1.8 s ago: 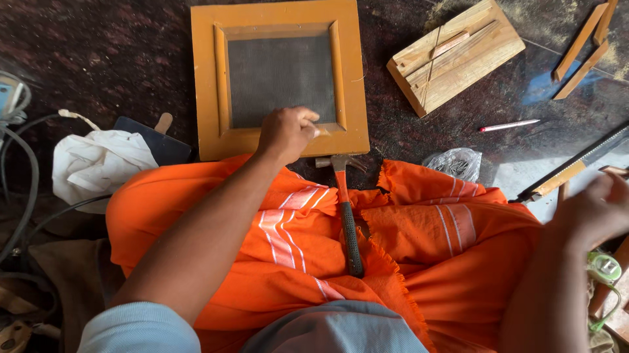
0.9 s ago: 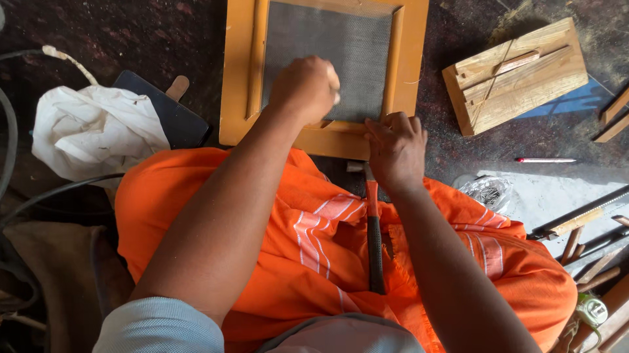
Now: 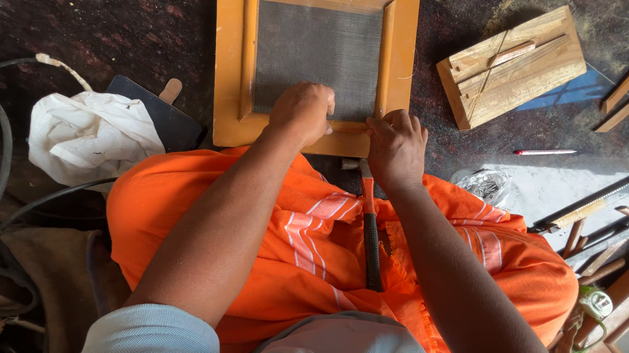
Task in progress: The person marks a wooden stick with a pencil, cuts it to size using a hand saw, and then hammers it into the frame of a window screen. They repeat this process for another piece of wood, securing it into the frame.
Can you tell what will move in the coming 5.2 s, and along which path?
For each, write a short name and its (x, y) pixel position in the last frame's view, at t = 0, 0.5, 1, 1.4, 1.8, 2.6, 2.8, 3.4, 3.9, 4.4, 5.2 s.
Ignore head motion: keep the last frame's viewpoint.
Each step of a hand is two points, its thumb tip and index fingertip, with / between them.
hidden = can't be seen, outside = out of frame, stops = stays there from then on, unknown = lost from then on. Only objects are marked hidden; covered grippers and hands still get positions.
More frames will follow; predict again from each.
claw hammer with orange and black handle: (370, 216) (370, 216) (370, 216) (370, 216) (370, 216) (370, 216) (370, 216) (370, 216) (370, 216) (387, 214) (405, 190)
thin wooden beading strip: (339, 126) (343, 120) (343, 124) (345, 127) (336, 121) (324, 115) (324, 115) (324, 115) (324, 115) (309, 115) (302, 113)
small metal nail: hidden hidden hidden hidden hidden hidden hidden (426, 192) (390, 149) (360, 113) (361, 114)
left hand: (328, 128)/(328, 111) (326, 119)/(330, 114) (319, 118)/(328, 116) (326, 127)/(330, 112) (317, 130)/(317, 116) (324, 131)/(321, 124) (328, 130)/(326, 123) (427, 194)/(426, 185) (367, 131)/(369, 126) (359, 113)/(359, 112) (359, 113)/(361, 111)
right hand: (371, 132)/(372, 122) (379, 124)/(387, 121) (382, 122)/(393, 122) (446, 164)/(448, 160) (483, 175)/(493, 170) (480, 177)/(482, 180) (501, 173)/(499, 160) (443, 189)/(436, 191) (386, 220)/(390, 205) (381, 239)/(379, 235) (398, 230)/(419, 195)

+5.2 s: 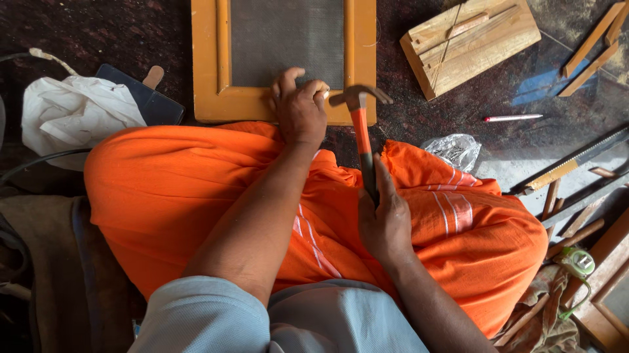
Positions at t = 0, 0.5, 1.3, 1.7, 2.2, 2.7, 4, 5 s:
claw hammer with orange and black handle: (366, 152) (343, 133) (355, 134) (396, 83) (368, 46) (370, 48) (370, 51) (386, 99)
thin wooden beading strip: (267, 92) (262, 93) (262, 94) (267, 93) (259, 89) (261, 89) (314, 89) (273, 33)
left hand: (323, 93)/(324, 90) (322, 96)/(321, 91) (322, 97)/(323, 95) (324, 96)/(317, 83) (325, 91)/(313, 88) (318, 95)/(314, 87) (305, 90)/(308, 87) (273, 51)/(264, 43)
right hand: (363, 191)/(379, 156) (355, 166)/(356, 126) (362, 161)/(365, 126) (370, 120)/(393, 117) (347, 92)/(375, 79) (350, 94)/(375, 83) (346, 94)/(372, 83) (389, 148)/(392, 136)

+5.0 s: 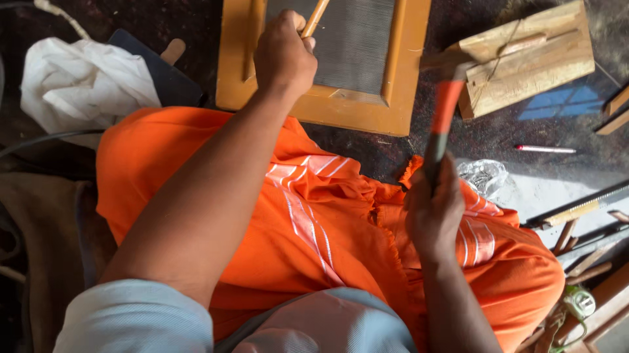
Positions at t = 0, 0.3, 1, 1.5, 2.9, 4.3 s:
claw hammer with orange and black handle: (439, 132) (379, 143) (411, 145) (423, 146) (434, 157) (408, 157)
thin wooden beading strip: (314, 20) (316, 44) (320, 44) (319, 46) (355, 102) (292, 83)
left hand: (309, 40)/(301, 28) (303, 55)/(302, 43) (306, 55)/(303, 46) (305, 57)/(301, 47) (344, 102)/(348, 92) (360, 97)/(342, 87)
right hand: (419, 176)/(424, 163) (382, 185)/(393, 148) (399, 185)/(418, 152) (411, 185)/(424, 149) (421, 196)/(441, 163) (403, 192)/(414, 161)

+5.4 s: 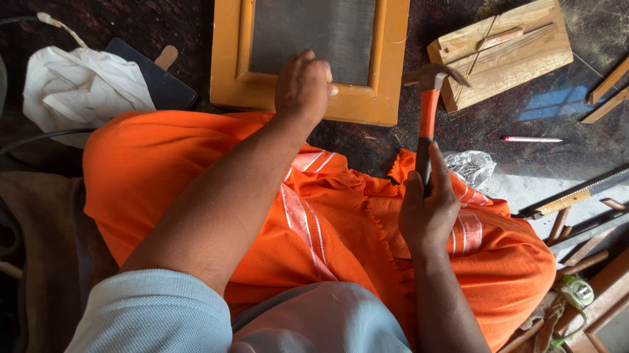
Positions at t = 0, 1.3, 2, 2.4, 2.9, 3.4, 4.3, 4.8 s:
claw hammer with orange and black handle: (426, 137) (388, 132) (370, 142) (370, 144) (379, 139) (394, 140) (392, 133) (365, 143)
thin wooden beading strip: (273, 80) (272, 81) (274, 82) (276, 87) (273, 82) (273, 84) (327, 92) (326, 90)
left hand: (327, 84)/(324, 82) (329, 84)/(328, 85) (329, 85)/(329, 87) (332, 89)/(330, 90) (322, 77)/(322, 81) (322, 80)/(323, 82) (316, 85)/(322, 72) (315, 88)/(320, 73)
right hand: (415, 175)/(434, 146) (385, 170)/(400, 136) (373, 177)/(379, 142) (372, 180)/(378, 143) (377, 176)/(384, 139) (387, 181)/(398, 147) (390, 173)/(404, 135) (370, 177)/(374, 142)

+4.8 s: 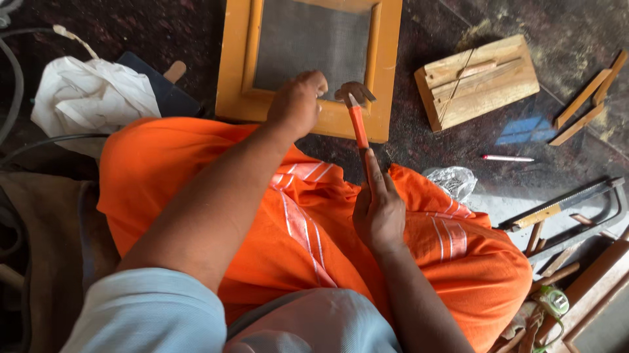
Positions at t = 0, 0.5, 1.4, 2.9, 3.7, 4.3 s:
orange wooden window screen frame: (312, 49) (312, 49) (312, 49) (339, 53) (329, 25) (343, 27)
claw hammer with orange and black handle: (364, 149) (395, 146) (409, 188) (392, 214) stops
thin wooden beading strip: (326, 105) (333, 104) (284, 99) (398, 47) stops
left hand: (316, 103)/(321, 89) (314, 99)/(323, 96) (321, 106)/(324, 102) (259, 74)/(220, 82) (286, 43)/(238, 56) outside
right hand: (369, 180)/(372, 147) (390, 184)/(402, 152) (407, 221)/(402, 198) (361, 159)/(382, 149) (385, 64)/(417, 47) (312, 140)/(318, 117)

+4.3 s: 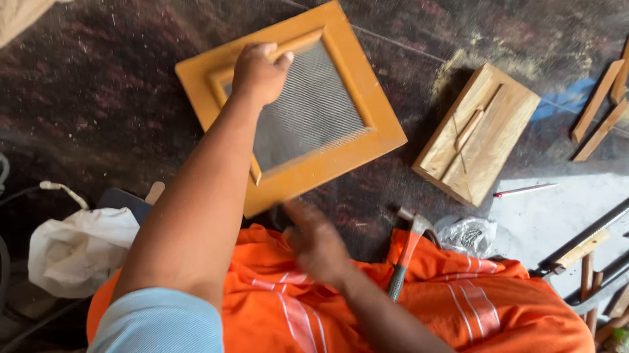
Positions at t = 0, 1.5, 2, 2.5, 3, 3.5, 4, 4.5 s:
orange wooden window screen frame: (292, 108) (295, 128) (291, 138) (289, 137) (289, 138) (293, 141) (292, 140) (285, 153)
claw hammer with orange and black handle: (401, 267) (388, 262) (322, 227) (309, 246) (314, 237) (404, 217) (359, 233) (414, 244)
left hand: (289, 56)/(272, 47) (260, 179)/(229, 161) (258, 180)/(224, 164) (258, 181)/(223, 164) (258, 181)/(223, 165) (260, 183)/(225, 166) (258, 183)/(222, 166) (258, 197)/(225, 174)
right hand: (288, 235)/(290, 207) (377, 301)/(374, 282) (338, 259)/(331, 223) (331, 267)/(314, 255) (335, 265)/(323, 231) (384, 254)/(381, 217) (369, 261)/(358, 224) (411, 246)/(399, 250)

